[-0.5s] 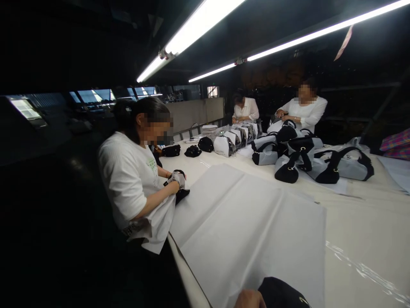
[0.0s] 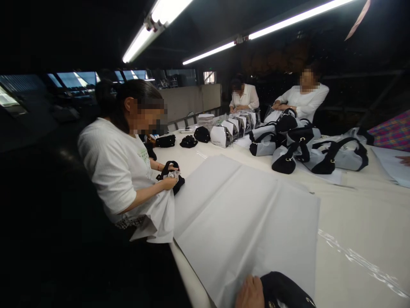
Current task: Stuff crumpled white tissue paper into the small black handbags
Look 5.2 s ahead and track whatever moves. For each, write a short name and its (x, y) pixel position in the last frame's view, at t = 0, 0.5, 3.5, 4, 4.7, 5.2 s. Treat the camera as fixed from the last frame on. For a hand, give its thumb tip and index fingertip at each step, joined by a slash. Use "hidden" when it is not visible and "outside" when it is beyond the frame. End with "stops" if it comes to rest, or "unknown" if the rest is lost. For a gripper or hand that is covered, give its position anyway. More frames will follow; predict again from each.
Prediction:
small black handbag: (285, 292) outside hidden outside (266, 307) outside
left hand: (271, 299)/(270, 290) outside/(267, 300) (265, 243)/(258, 240) (258, 255)/(263, 267) (244, 255)/(252, 263) unknown

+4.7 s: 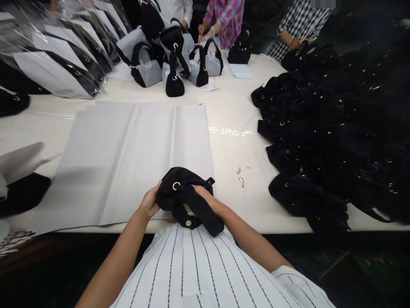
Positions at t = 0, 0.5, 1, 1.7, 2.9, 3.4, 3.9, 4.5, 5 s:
small black handbag: (184, 196) (192, 194) (192, 187) (190, 192) (203, 191) (201, 191) stops
right hand: (185, 200)/(186, 202) (204, 186)/(199, 188) (207, 181)/(213, 166) (203, 196)/(199, 198) (206, 188)/(206, 185) (201, 188)/(200, 190) unknown

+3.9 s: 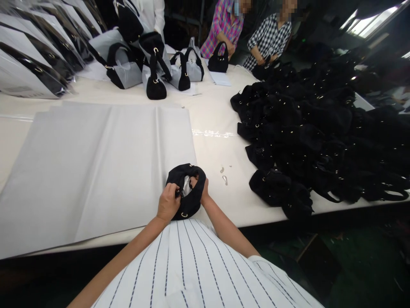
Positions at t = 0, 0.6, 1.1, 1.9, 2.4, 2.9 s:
small black handbag: (186, 190) (182, 190) (184, 190) (180, 192) (176, 192) (172, 193)
left hand: (176, 194)/(180, 191) (175, 192)/(176, 192) (177, 191)/(178, 190) (174, 189)/(171, 190) (168, 192)/(168, 191) (168, 195)/(164, 197)

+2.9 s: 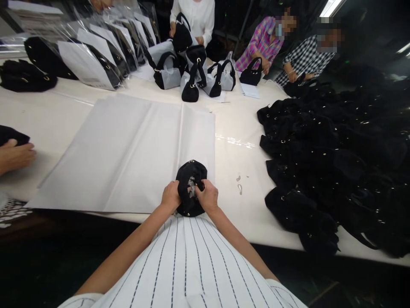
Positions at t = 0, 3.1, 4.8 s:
small black handbag: (191, 187) (196, 186) (201, 172)
left hand: (187, 189)/(184, 189) (182, 172)/(187, 170) (175, 161)/(182, 162)
right hand: (198, 185)/(200, 184) (212, 172)/(207, 171) (233, 172)/(226, 174)

